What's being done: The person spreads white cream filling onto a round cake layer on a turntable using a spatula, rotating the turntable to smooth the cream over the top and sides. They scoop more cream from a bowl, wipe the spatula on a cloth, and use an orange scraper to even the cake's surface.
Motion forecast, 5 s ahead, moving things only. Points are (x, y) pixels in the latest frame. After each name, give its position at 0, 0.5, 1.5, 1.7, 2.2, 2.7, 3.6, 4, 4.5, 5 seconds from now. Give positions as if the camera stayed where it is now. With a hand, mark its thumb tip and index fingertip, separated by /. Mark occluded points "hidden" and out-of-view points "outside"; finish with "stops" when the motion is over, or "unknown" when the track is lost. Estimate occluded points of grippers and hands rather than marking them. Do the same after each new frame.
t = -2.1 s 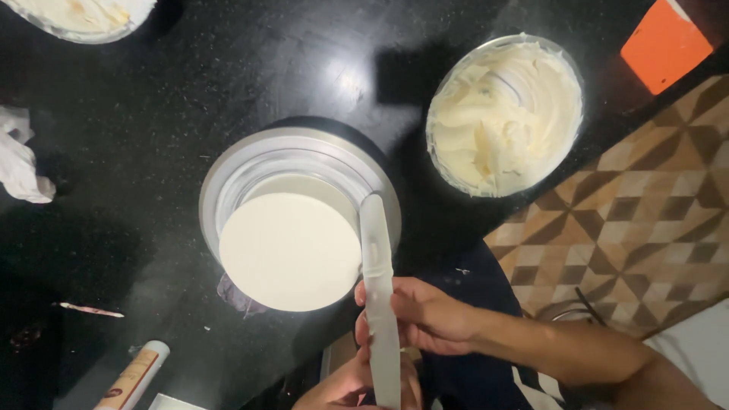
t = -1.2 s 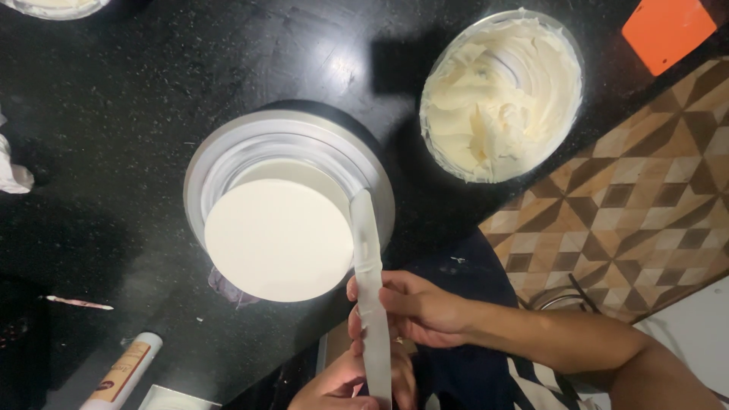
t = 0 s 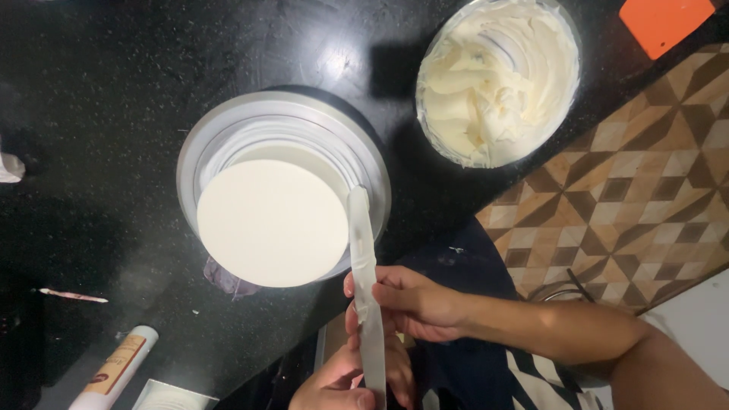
long metal icing spatula: (368, 307) (367, 310) (367, 318) (450, 252) (503, 200) (444, 227) (436, 250) (532, 143) (537, 240) (198, 313)
round metal cake turntable: (284, 187) (284, 187) (284, 187) (284, 187) (284, 187) (284, 187) (275, 200) (265, 195) stops
round white frosted cake: (272, 221) (272, 221) (272, 221) (272, 221) (272, 221) (272, 221) (264, 236) (249, 228) stops
dark purple patterned cloth: (227, 278) (227, 278) (227, 278) (227, 278) (227, 278) (227, 278) (227, 278) (229, 268) (246, 247) (217, 305)
left hand: (370, 399)/(403, 401) (365, 404)/(402, 405) outside (209, 358)/(241, 321) (421, 284)/(427, 266) (377, 266)/(377, 249) (303, 257)/(299, 241) (275, 251)/(233, 244) (262, 258)/(253, 252) (240, 273)/(222, 265)
right hand: (376, 285)/(351, 292) (374, 288)/(350, 296) (373, 296)/(351, 301) (469, 210)/(423, 179) (509, 196)/(496, 211) (444, 237)/(441, 195) (435, 262)/(425, 220) (516, 172)/(536, 149) (505, 283)/(507, 263) (257, 319)/(232, 293)

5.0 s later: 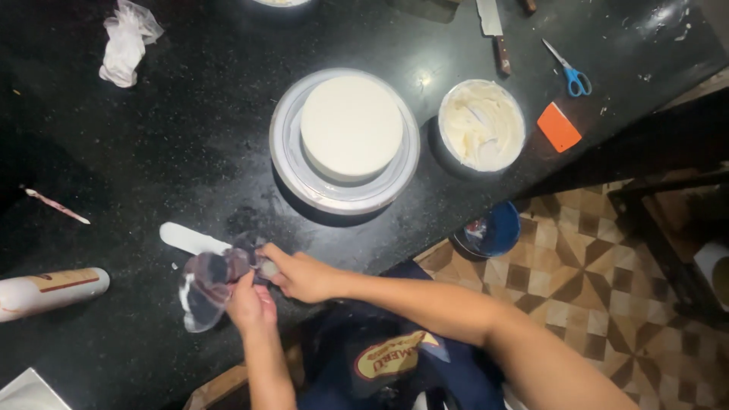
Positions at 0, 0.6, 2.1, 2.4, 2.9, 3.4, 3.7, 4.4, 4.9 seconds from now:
long metal icing spatula: (228, 252) (461, 271) (435, 175) (435, 160) (428, 163) (426, 164) (425, 166) (418, 179) (417, 180)
dark purple patterned cloth: (216, 285) (250, 214) stops
left hand: (250, 264)/(236, 253) (289, 184)/(299, 177) (451, 244)/(449, 258) (451, 176)/(458, 206) (446, 176)/(458, 204) (445, 173)/(456, 206) (441, 173)/(455, 210) (429, 198)/(445, 233) (427, 203)/(446, 237)
right hand: (277, 276)/(263, 248) (465, 290)/(445, 277) (457, 136)/(424, 149) (445, 146)/(412, 164) (433, 154)/(405, 166) (433, 155)/(404, 169) (431, 157)/(404, 170) (427, 163)/(402, 173) (427, 164)/(402, 176)

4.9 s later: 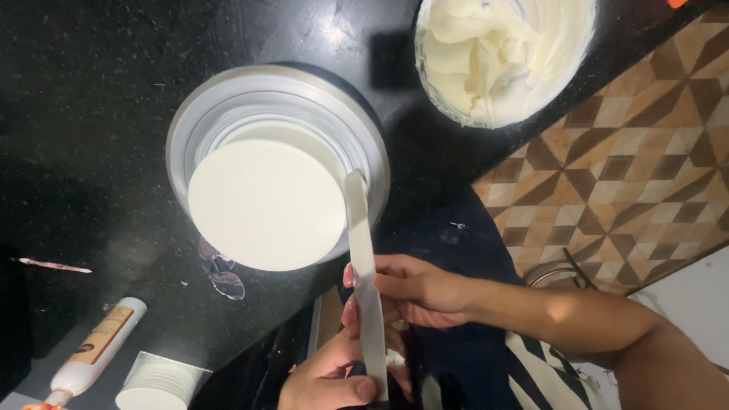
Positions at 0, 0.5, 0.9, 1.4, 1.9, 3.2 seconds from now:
long metal icing spatula: (367, 294) (365, 295) (362, 299) (460, 268) (504, 208) (502, 186)
round metal cake turntable: (278, 167) (278, 167) (278, 167) (278, 167) (278, 167) (270, 140)
round white frosted cake: (267, 203) (267, 203) (267, 203) (267, 203) (267, 203) (256, 159)
left hand: (366, 386)/(402, 377) (362, 390)/(400, 385) (365, 402)/(402, 396) (133, 303)/(172, 283) (417, 304)/(426, 289) (275, 221)/(273, 200)
right hand: (375, 275)/(349, 282) (370, 279)/(347, 287) (369, 281)/(347, 290) (492, 201)/(437, 170) (508, 200)/(495, 207) (501, 183)/(506, 153)

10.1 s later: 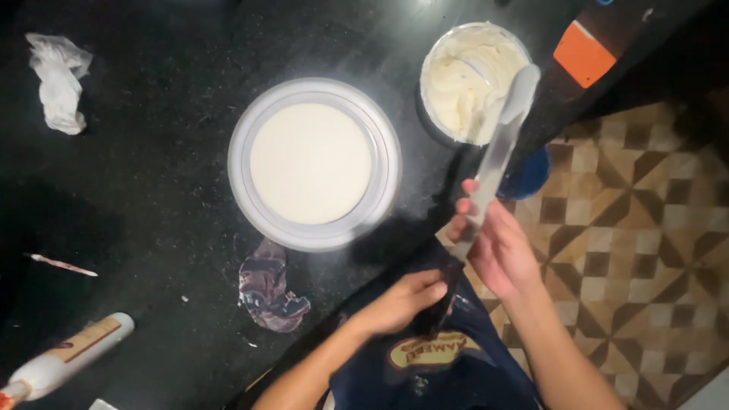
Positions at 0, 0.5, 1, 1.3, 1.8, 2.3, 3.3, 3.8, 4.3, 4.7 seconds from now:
long metal icing spatula: (478, 207) (422, 231) (407, 219) (406, 219) (406, 214) (406, 214) (407, 214) (404, 220) (403, 221) (402, 226)
left hand: (442, 289)/(443, 297) (409, 304)/(422, 306) (398, 285)/(422, 292) (397, 288)/(421, 295) (401, 269)/(424, 290) (399, 272)/(424, 293) (405, 260)/(427, 294) (400, 270)/(423, 298) (403, 264)/(424, 302) (399, 270)/(422, 305)
right hand: (494, 201)/(471, 184) (439, 194)/(407, 206) (423, 185)/(391, 210) (422, 188)/(390, 211) (423, 183)/(391, 211) (424, 185)/(390, 211) (423, 193)/(391, 216) (419, 196)/(390, 218) (416, 201)/(389, 223) (415, 205)/(388, 227)

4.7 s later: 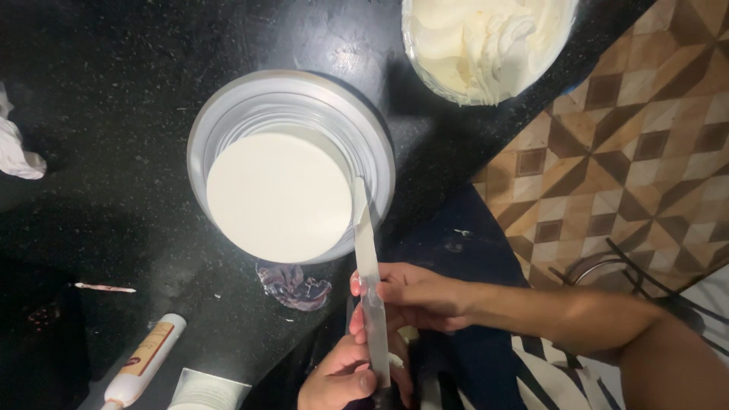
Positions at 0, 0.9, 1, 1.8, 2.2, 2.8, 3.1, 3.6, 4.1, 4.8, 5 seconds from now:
long metal icing spatula: (371, 296) (372, 304) (383, 306) (434, 320) (417, 339) (465, 289) (546, 179) outside (613, 25) stops
round metal cake turntable: (290, 166) (290, 166) (290, 166) (290, 166) (290, 166) (261, 170) (251, 175) (257, 154) (245, 205) (260, 180) (250, 190)
round white frosted cake: (279, 196) (279, 196) (279, 196) (279, 196) (279, 196) (243, 194) (231, 200) (240, 174) (227, 233) (244, 212) (235, 226)
orange plastic scraper: outside outside outside outside outside outside outside outside outside (507, 315) (505, 288)
left hand: (366, 377)/(400, 383) (373, 388)/(403, 393) (359, 355)/(372, 340) (401, 251)/(406, 231) (383, 233)/(385, 217) (278, 232)/(283, 222) (283, 240)/(282, 227) (280, 227)/(276, 213) (293, 252)/(288, 240) (278, 248)/(280, 245) (294, 252)/(298, 241)
right hand: (381, 285)/(356, 294) (379, 294)/(358, 301) (391, 276)/(364, 276) (461, 223)/(459, 190) (439, 229)/(429, 192) (477, 192)/(471, 159) (530, 118)/(537, 91) outside outside (523, 254)/(512, 242) (517, 248)/(517, 229)

